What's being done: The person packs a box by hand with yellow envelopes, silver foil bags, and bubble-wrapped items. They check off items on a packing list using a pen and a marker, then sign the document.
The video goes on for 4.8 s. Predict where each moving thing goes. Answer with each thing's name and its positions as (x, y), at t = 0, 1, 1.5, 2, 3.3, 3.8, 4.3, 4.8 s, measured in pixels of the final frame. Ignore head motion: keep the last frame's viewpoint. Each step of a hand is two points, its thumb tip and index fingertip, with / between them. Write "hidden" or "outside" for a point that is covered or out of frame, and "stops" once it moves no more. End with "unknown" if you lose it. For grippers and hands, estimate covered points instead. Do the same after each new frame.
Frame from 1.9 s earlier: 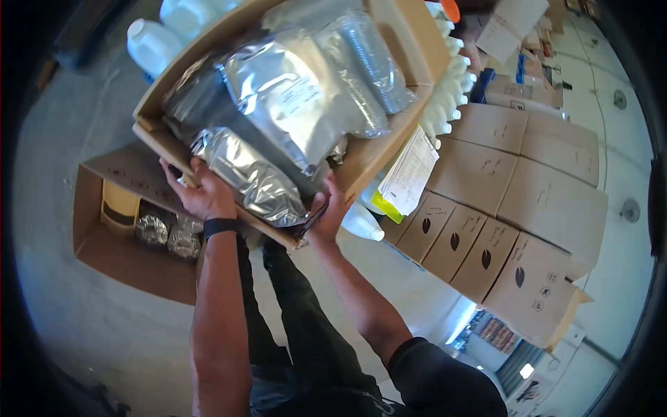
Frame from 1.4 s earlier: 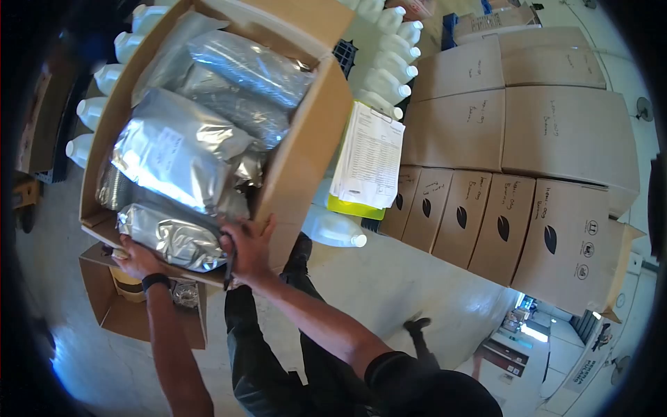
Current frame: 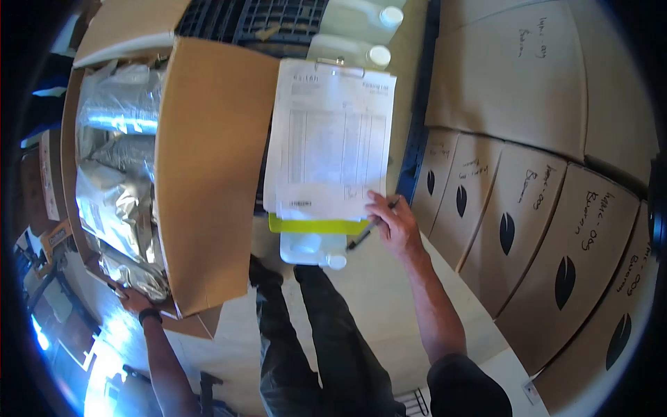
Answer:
large open cardboard box: (156, 172) (163, 173) (162, 166) (176, 171) (153, 167) (161, 133) stops
white marker with black cap: (118, 291) (118, 292) (123, 283) hidden (133, 291) (284, 119) (301, 96) (298, 91)
black pen: (370, 226) (371, 192) (348, 98) (320, 93) (423, 241) (415, 157) (407, 149) (411, 148)
white packing list sheet: (333, 141) (328, 86) (362, 30) (332, 41) (332, 41) (332, 41) (350, 60) (352, 66)
left hand: (120, 286)/(122, 288) (121, 287)/(118, 282) (127, 284)/(122, 286) (130, 287)/(132, 280) (133, 289)/(126, 281) (267, 124)/(288, 90) (290, 102)/(311, 68) (287, 94)/(309, 63)
right hand: (379, 220)/(371, 206) (379, 155)/(382, 149) (358, 86)/(347, 65) (337, 80)/(329, 53) (423, 222)/(415, 210) (398, 135)/(403, 137) (387, 128)/(395, 138) (397, 124)/(400, 141)

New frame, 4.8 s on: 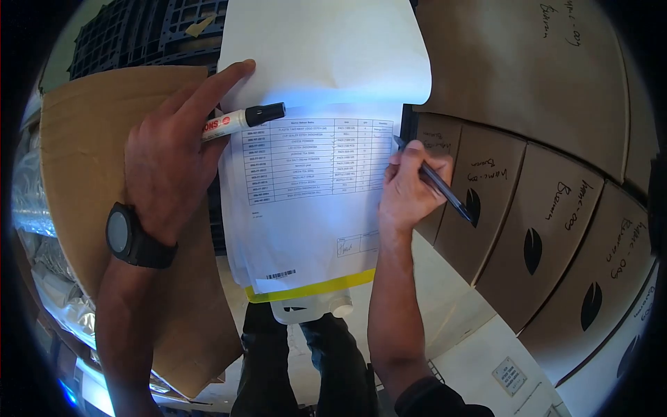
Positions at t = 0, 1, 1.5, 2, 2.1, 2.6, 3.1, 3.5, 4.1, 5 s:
white marker with black cap: (242, 120) (247, 121) (250, 121) (252, 121) (252, 121) (253, 121) (253, 120) (250, 122) (264, 133) (297, 365)
black pen: (432, 178) (414, 177) (411, 175) (402, 178) (401, 177) (410, 179) (371, 182) (410, 197) (427, 293) (362, 339)
white packing list sheet: (325, 52) (321, 56) (323, 62) (326, 65) (326, 66) (337, 68) (340, 69) (340, 69) (328, 64) (319, 47)
left hand: (225, 125)/(252, 64) (224, 126)/(250, 67) (222, 122)/(254, 69) (221, 119)/(253, 67) (221, 119)/(253, 67) (230, 123)/(271, 73) (227, 128)/(248, 81) (234, 129)/(242, 81) (251, 136)/(254, 65) (302, 369)/(291, 361)
right hand: (409, 142)/(414, 166) (392, 137)/(400, 164) (387, 137)/(398, 166) (376, 139)/(389, 166) (375, 138)/(389, 165) (385, 140)/(395, 167) (343, 137)/(354, 165) (395, 160)/(400, 183) (437, 273)/(428, 277) (356, 350)/(362, 335)

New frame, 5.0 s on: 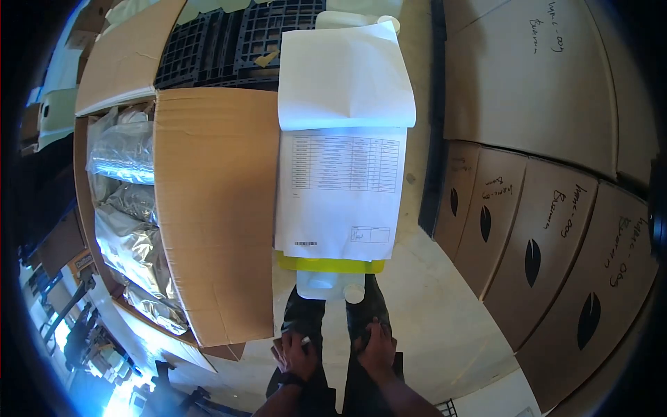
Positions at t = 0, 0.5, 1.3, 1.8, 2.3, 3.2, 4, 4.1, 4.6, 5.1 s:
white marker with black cap: (305, 342) (320, 337) (323, 341) (322, 339) (318, 339) (318, 339) (305, 315) (314, 263) (340, 165) (340, 165)
black pen: (369, 332) (360, 336) (351, 339) (354, 337) (421, 235) (426, 222) (367, 223) (374, 206) (348, 169) (348, 169)
left hand: (309, 346)/(301, 336) (320, 337)/(321, 329) (323, 344)/(321, 340) (322, 342)/(323, 337) (316, 341)/(320, 336) (320, 341)/(318, 332) (307, 310)/(303, 294) (317, 274)/(303, 249) (274, 279)/(267, 261) (147, 266)/(126, 248)
right hand: (361, 340)/(369, 327) (364, 334)/(369, 323) (355, 339)/(361, 324) (361, 336)/(366, 322) (411, 214)/(416, 214) (424, 202)/(424, 210) (357, 211)/(361, 229) (359, 197)/(361, 215) (362, 195)/(358, 196) (341, 185)/(339, 174)

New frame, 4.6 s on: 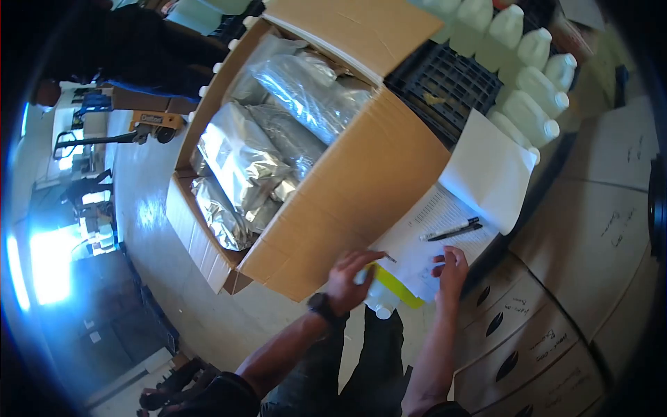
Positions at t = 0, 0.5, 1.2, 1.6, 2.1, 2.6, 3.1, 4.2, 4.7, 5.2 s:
clear sleeve of plastic cups: (300, 96) (300, 96) (295, 79) (296, 69) (393, 116) (479, 63) hidden hidden hidden hidden
clear sleeve of plastic cups: (290, 141) (290, 141) (277, 129) (255, 121) (268, 76) (434, 31) hidden hidden hidden hidden
cloudy plastic-wrapped pack: (261, 63) (261, 63) (261, 63) (261, 63) (261, 63) (261, 63) (261, 63) (273, 86) outside hidden
clear sleeve of plastic cups: (200, 162) (200, 162) (200, 162) (200, 162) hidden hidden hidden (183, 112) outside hidden
left hand: (373, 267)/(381, 254) (270, 189)/(262, 162) (287, 173)/(299, 123) (253, 148)/(254, 103) (218, 79)/(255, 63) outside (209, 138)/(201, 135) (162, 142)/(183, 123) (350, 1)/outside (218, 180)/(205, 167)
right hand: (446, 250)/(442, 249) (447, 238)/(450, 231) (300, 116)/(325, 76) (295, 94)/(331, 88) (392, 160)/(395, 143) (469, 73)/(489, 85) (282, 88)/(283, 85) (256, 118)/(267, 109) (415, 28)/(476, 17) (305, 135)/(312, 128)

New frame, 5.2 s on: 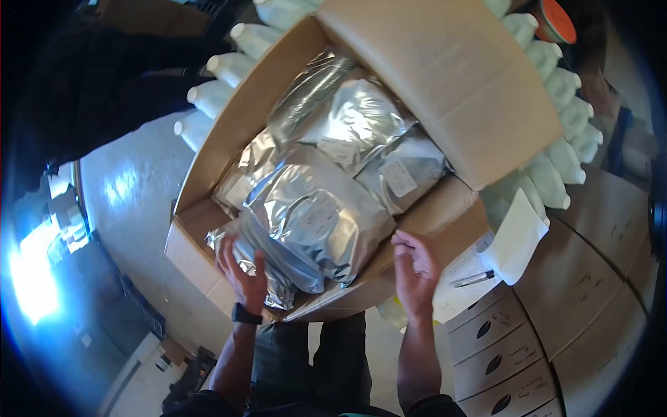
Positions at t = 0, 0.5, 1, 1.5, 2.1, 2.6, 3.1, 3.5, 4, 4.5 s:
white marker with black cap: (473, 277) (473, 277) (473, 277) (473, 277) (473, 277) (473, 277) (473, 277) (473, 277) (439, 300) (439, 295)
black pen: (475, 281) (475, 281) (475, 281) (475, 281) (475, 281) (475, 281) (475, 281) (475, 281) (437, 300) (435, 294)
white packing list sheet: (516, 238) (516, 238) (516, 238) (516, 238) (516, 238) (516, 238) (516, 238) (516, 238) (516, 238) (515, 251)
whitish plastic-wrapped pack: (283, 255) (283, 255) (257, 251) (176, 277) (212, 276) (209, 198) (572, 113) hidden hidden hidden
clear sleeve of plastic cups: (310, 94) (310, 94) (310, 94) (310, 94) (341, 107) (426, 171) (511, 131) (511, 131) hidden hidden
silver foil bag with white label: (318, 214) (319, 214) (311, 227) (341, 237) stops
left hand: (262, 254)/(240, 240) (255, 238)/(222, 222) (238, 223)/(239, 221) (142, 301)/(145, 288) (170, 308)/(174, 295) (140, 245)/(151, 223) (457, 236)/(462, 208) (375, 287)/(377, 278) (404, 266)/(395, 242) (445, 221)/(437, 177)
right hand: (402, 245)/(404, 232) (337, 218)/(361, 185) (322, 243)/(350, 209) (391, 218)/(393, 211) (324, 68)/(333, 66) (514, 209)/(507, 211) (479, 272)/(482, 266) (465, 285)/(470, 288) (431, 310)/(432, 309) (427, 305)/(433, 303)

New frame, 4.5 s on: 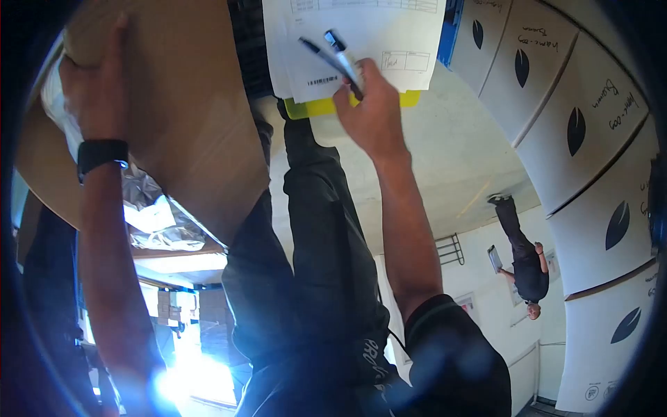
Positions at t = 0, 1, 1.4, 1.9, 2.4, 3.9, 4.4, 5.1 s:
white marker with black cap: (343, 57) outside (501, 33) (470, 82) (462, 89) outside outside hidden
black pen: (329, 64) outside (483, 25) (444, 63) (435, 74) outside outside hidden
white packing list sheet: hidden outside (413, 3) (377, 35) (384, 28) outside outside outside
silver foil bag with white label: (101, 169) (101, 169) (101, 169) (101, 169) (101, 169) (101, 169) (101, 169) (120, 163)
left hand: (128, 23)/(75, 44) (119, 23)/(78, 43) (126, 15)/(81, 54) (125, 18)/(77, 54) (130, 20)/(82, 53) (119, 28)/(84, 46) (87, 55)/(75, 56) (117, 199)/(132, 179)
right hand: (340, 89)/(351, 79) outside (487, 36)/(449, 15) (426, 79)/(431, 57) (419, 83)/(426, 64) (390, 1)/outside outside (95, 169)/(93, 116)

